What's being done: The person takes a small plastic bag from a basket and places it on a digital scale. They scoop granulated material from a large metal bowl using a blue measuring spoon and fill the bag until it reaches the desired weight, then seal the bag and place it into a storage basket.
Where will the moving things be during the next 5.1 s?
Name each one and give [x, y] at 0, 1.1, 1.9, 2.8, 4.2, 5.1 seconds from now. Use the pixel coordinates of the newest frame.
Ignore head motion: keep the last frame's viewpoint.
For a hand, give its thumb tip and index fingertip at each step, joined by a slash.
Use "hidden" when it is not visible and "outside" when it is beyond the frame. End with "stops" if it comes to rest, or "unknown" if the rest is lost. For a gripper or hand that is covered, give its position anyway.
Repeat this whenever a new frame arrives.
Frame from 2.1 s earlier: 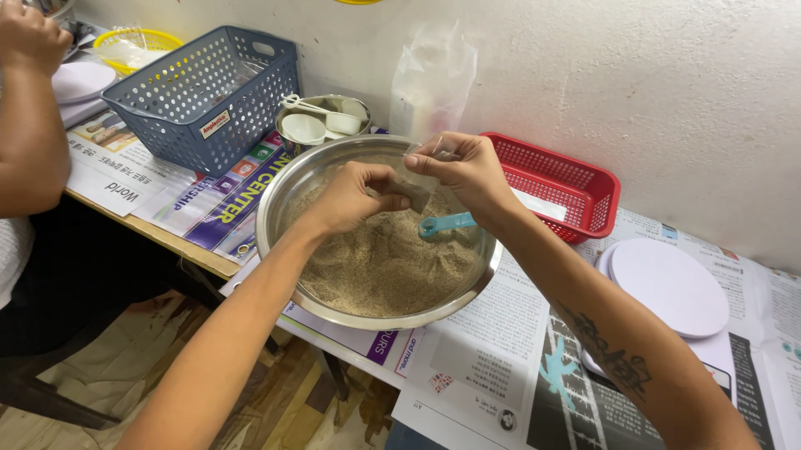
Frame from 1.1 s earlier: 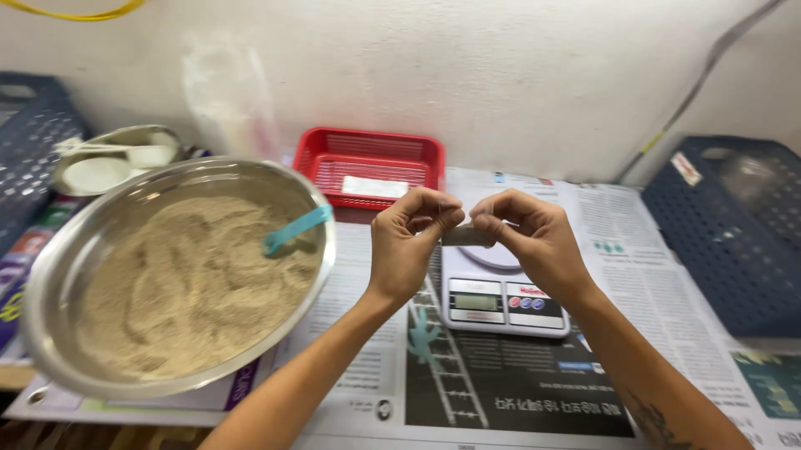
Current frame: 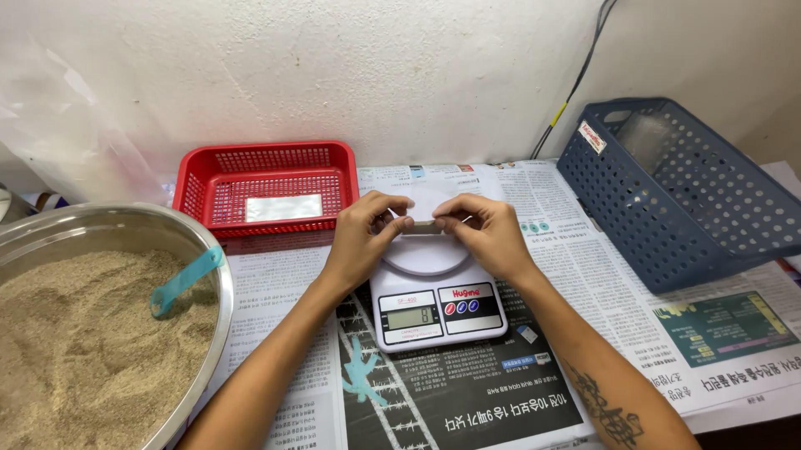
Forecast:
left hand: [413, 217]/[410, 203] [416, 218]/[418, 213] [423, 225]/[413, 208] [423, 226]/[419, 220] [413, 222]/[411, 216] [425, 233]/[419, 220]
right hand: [434, 219]/[434, 211] [431, 211]/[429, 204] [431, 219]/[432, 211] [426, 222]/[426, 217] [423, 240]/[425, 221] [431, 222]/[427, 212]

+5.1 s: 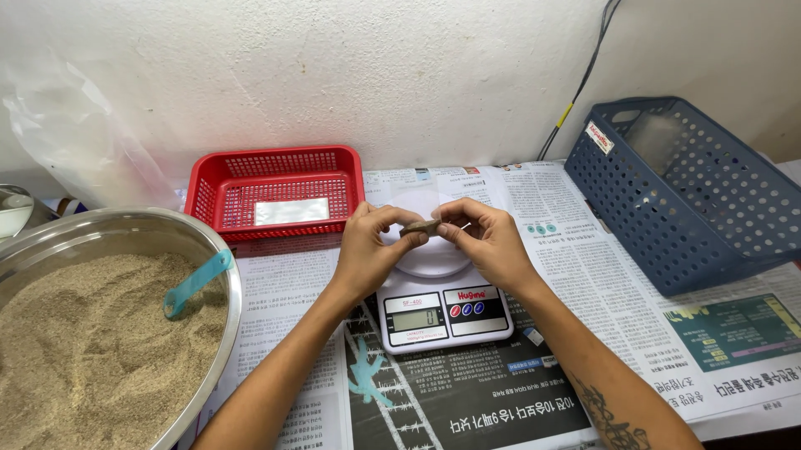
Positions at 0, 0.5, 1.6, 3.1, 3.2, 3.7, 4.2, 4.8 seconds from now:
small clear plastic bag of brown granules: [422, 221] [425, 222] [429, 222] [430, 236] [428, 236] [430, 235] [424, 233] [424, 233]
left hand: [430, 236]/[424, 223] [422, 231]/[420, 221] [432, 240]/[425, 221] [402, 226]/[408, 213] [396, 222]/[406, 214] [400, 224]/[406, 220] [394, 216]/[402, 215] [382, 205]/[389, 205]
right hand: [436, 225]/[432, 215] [437, 231]/[436, 221] [432, 232]/[442, 204] [442, 232]/[457, 222] [440, 231]/[454, 222] [441, 229]/[450, 224] [454, 208]/[461, 219] [483, 188]/[481, 204]

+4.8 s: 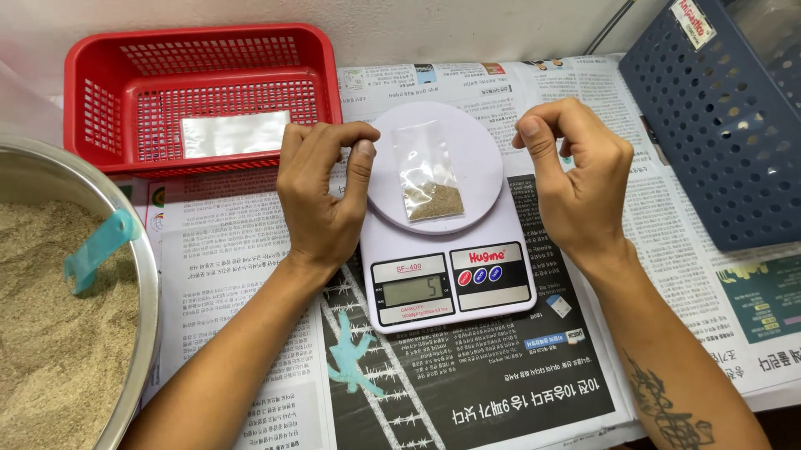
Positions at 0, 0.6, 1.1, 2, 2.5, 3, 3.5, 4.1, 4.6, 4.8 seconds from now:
small clear plastic bag of brown granules: [428, 177] [428, 177] [428, 177] [437, 184] [434, 170] [453, 180] [449, 183] [457, 166] [475, 151] [503, 162]
left hand: [365, 137]/[378, 136] [372, 141]/[384, 144] [378, 142]/[387, 145] [412, 174]/[406, 168] [422, 166]/[406, 167] [442, 177]/[428, 171] [437, 174]/[436, 167] [457, 194]/[449, 180] [392, 172]/[435, 139] [452, 160]/[471, 90]
right hand: [528, 110]/[520, 135] [533, 116]/[509, 143] [521, 122]/[504, 144] [441, 202]/[466, 181] [464, 181]/[485, 151] [468, 168]/[462, 165] [455, 179]/[459, 164] [457, 180]/[479, 146] [467, 170]/[475, 157] [509, 165]/[507, 154]

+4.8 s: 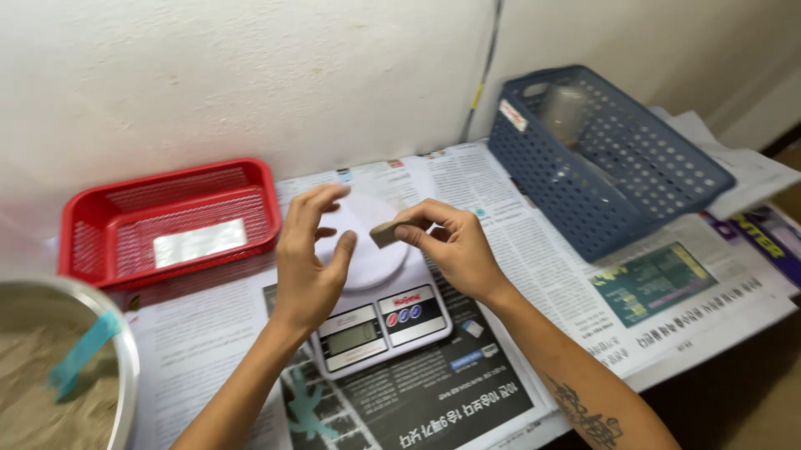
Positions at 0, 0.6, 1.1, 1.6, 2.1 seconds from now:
small clear plastic bag of brown granules: [384, 226] [572, 139] [617, 105] [592, 121] [587, 122]
left hand: [349, 231]/[347, 186] [562, 152]/[565, 142] [590, 103]/[585, 122] [572, 116]/[566, 128] [564, 123]/[558, 125]
right hand: [388, 228]/[387, 221] [619, 144]/[618, 137] [643, 156]/[632, 152] [635, 204]/[608, 166] [614, 179]/[607, 168]

